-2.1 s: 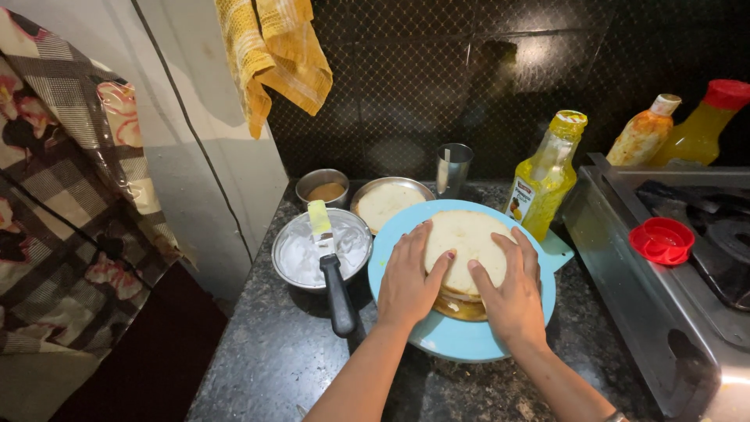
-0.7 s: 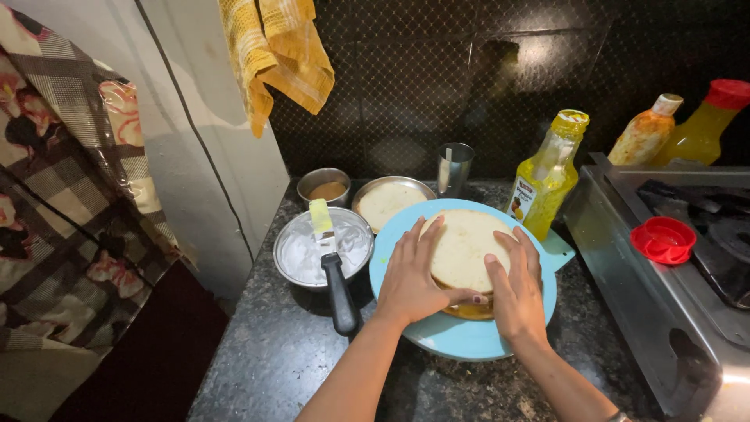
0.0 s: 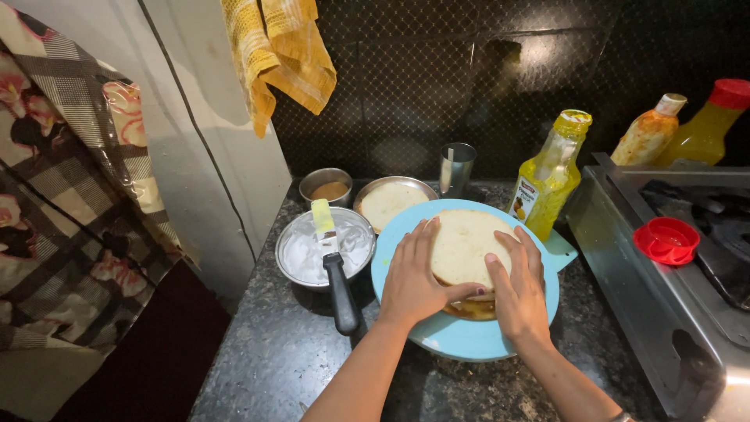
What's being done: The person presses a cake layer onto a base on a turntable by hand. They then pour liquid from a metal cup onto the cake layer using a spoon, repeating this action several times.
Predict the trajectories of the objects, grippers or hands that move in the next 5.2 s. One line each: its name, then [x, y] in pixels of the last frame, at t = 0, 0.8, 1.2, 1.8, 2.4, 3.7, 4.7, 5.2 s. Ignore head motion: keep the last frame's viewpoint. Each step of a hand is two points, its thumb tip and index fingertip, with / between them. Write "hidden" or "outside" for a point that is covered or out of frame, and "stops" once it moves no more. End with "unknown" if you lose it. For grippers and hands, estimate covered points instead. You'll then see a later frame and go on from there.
steel cup: [456, 170] [456, 170] [456, 170] [456, 170] [456, 170] [456, 170] [456, 170] [469, 154]
left hand: [480, 291]/[432, 220] [480, 292]/[431, 219] [481, 291]/[428, 220] [481, 292]/[429, 219] [474, 274]/[428, 214] outside [485, 59]/[477, 48] [470, 162]/[460, 134]
right hand: [493, 258]/[499, 236] [489, 259]/[501, 236] [489, 257]/[500, 236] [488, 258]/[500, 236] [484, 255]/[508, 227] outside [484, 77]/[490, 41] [472, 161]/[468, 128]

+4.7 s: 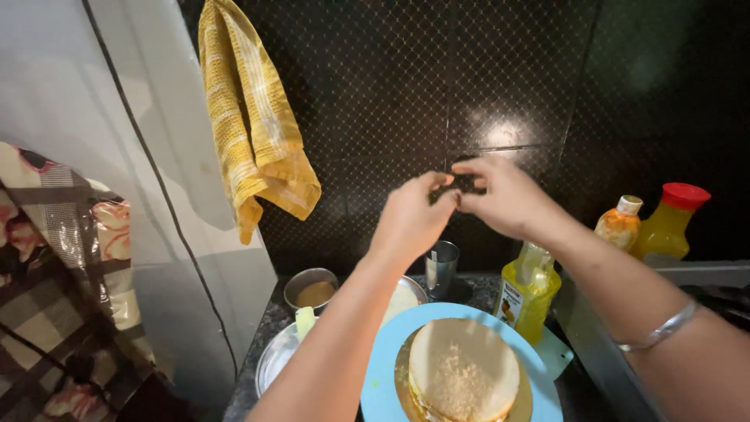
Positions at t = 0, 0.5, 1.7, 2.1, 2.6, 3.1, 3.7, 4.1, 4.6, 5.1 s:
steel cup: [441, 268] [449, 255] [447, 254] [449, 267] [463, 318] [462, 345] [441, 344] [425, 341] [414, 342] [378, 335]
metal spoon: [432, 265] hidden [442, 259] [470, 280] [486, 327] [491, 344] [504, 342] [496, 337] [506, 334] [504, 349]
left hand: [453, 193]/[446, 179] [451, 263]/[440, 235] [449, 289]/[413, 237] [463, 285]/[432, 249] [477, 349]/[444, 286] [468, 375]/[440, 309] [451, 375]/[419, 310] [439, 376]/[404, 311] [430, 372]/[390, 314] [404, 361]/[353, 316]
right hand: [455, 201]/[457, 169] [453, 262]/[447, 230] [453, 264]/[457, 262] [451, 283]/[461, 278] [499, 320]/[495, 321] [503, 346]/[493, 337] [539, 330]/[516, 331] [544, 325]/[522, 325] [556, 319]/[534, 321] [552, 335]/[534, 337]

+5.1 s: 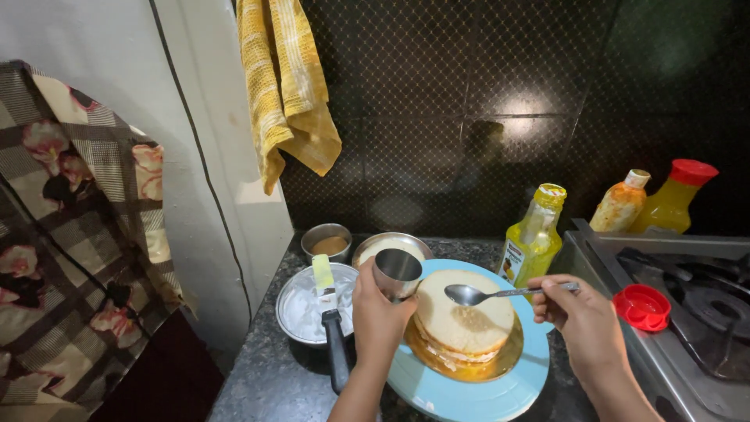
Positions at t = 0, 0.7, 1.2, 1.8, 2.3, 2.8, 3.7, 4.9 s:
metal spoon: [506, 293] [490, 295] [480, 289] [475, 285] [480, 293] [474, 286] [476, 284] [485, 281]
right hand: [550, 282]/[534, 284] [526, 286]/[512, 287] [513, 279]/[502, 282] [507, 275]/[497, 278] [511, 279]/[503, 283] [504, 275]/[498, 278] [502, 271]/[495, 274] [512, 270]/[505, 273]

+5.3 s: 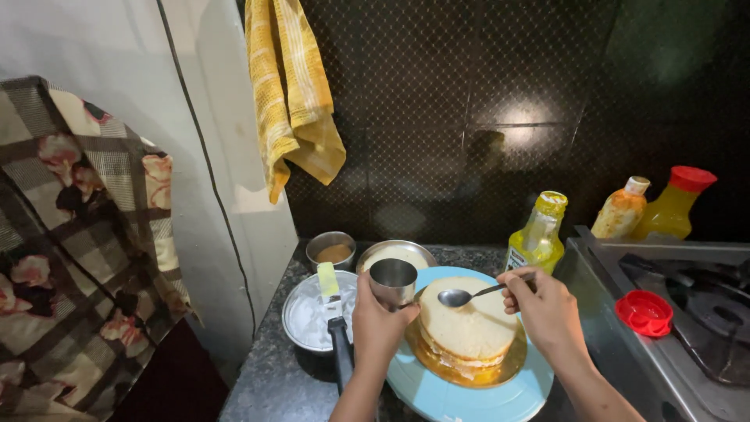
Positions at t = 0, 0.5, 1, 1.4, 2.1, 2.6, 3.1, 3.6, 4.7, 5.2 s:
steel cup: [393, 284] [390, 271] [396, 260] [401, 259] [442, 259] [444, 261] [408, 268] [406, 271] stops
metal spoon: [483, 291] [474, 286] [471, 278] [481, 271] [483, 254] [486, 261] [507, 275] [507, 289] [500, 278] [500, 283]
left hand: [418, 308]/[378, 272] [416, 297]/[376, 259] [419, 286]/[382, 247] [422, 286]/[387, 246] [437, 270]/[427, 236] [444, 286]/[429, 237] [423, 291]/[387, 248] [420, 299]/[387, 255] stops
right hand: [512, 279]/[503, 281] [499, 273]/[492, 276] [493, 268]/[487, 270] [500, 269]/[494, 265] [505, 249]/[495, 246] [507, 252]/[496, 254] [545, 263]/[533, 266] [540, 277]/[532, 281] [526, 268]/[522, 272] [529, 273]/[524, 275]

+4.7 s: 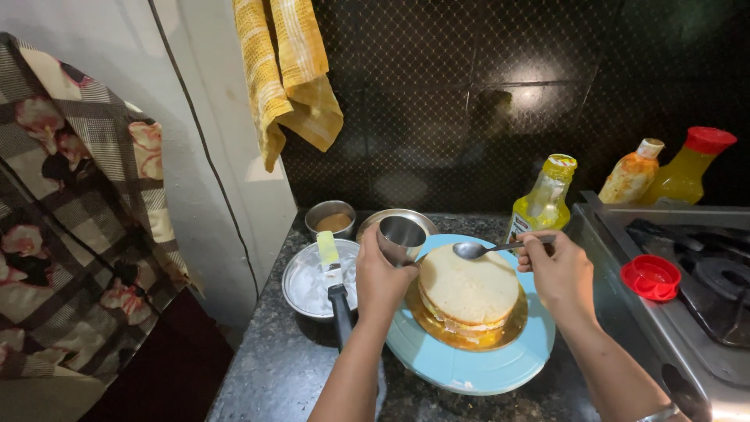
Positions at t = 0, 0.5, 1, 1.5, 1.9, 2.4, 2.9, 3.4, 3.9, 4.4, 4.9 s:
metal spoon: [500, 246] [501, 250] [487, 246] [515, 241] [497, 259] [517, 248] [485, 263] [501, 252] [507, 245] [506, 257] [512, 225]
right hand: [528, 235]/[524, 239] [531, 240]/[526, 243] [513, 235]/[508, 237] [540, 234]/[536, 235] [531, 246]/[522, 247] [543, 246]/[538, 243] [517, 253]/[509, 253] [531, 244]/[525, 244] [533, 237]/[530, 238] [540, 245]/[533, 246] [554, 214]/[542, 215]

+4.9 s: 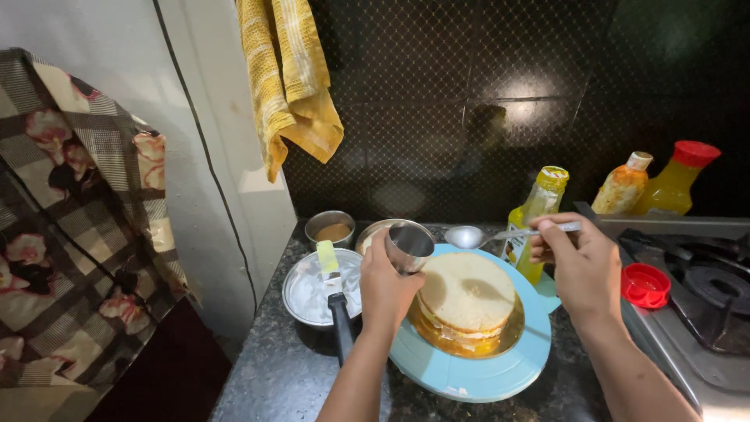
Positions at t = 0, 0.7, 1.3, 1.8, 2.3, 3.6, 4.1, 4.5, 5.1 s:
steel cup: [408, 249] [440, 257] [420, 257] [403, 258] [402, 262] [406, 266] [407, 268] stops
metal spoon: [507, 233] [465, 250] [486, 244] [516, 275] [528, 279] [510, 269] [528, 267] [504, 258] [528, 272]
left hand: [423, 275]/[388, 229] [437, 279]/[426, 230] [426, 285]/[401, 233] [419, 286]/[383, 240] [419, 290]/[384, 242] [421, 295]/[390, 248] [423, 297]/[389, 249] stops
right hand: [547, 222]/[535, 223] [469, 250]/[465, 244] [525, 231]/[513, 232] [554, 262]/[544, 264] [565, 268]/[554, 269] [541, 259]/[537, 261] [557, 259]/[554, 262] [532, 249]/[529, 252] [557, 264]/[555, 266]

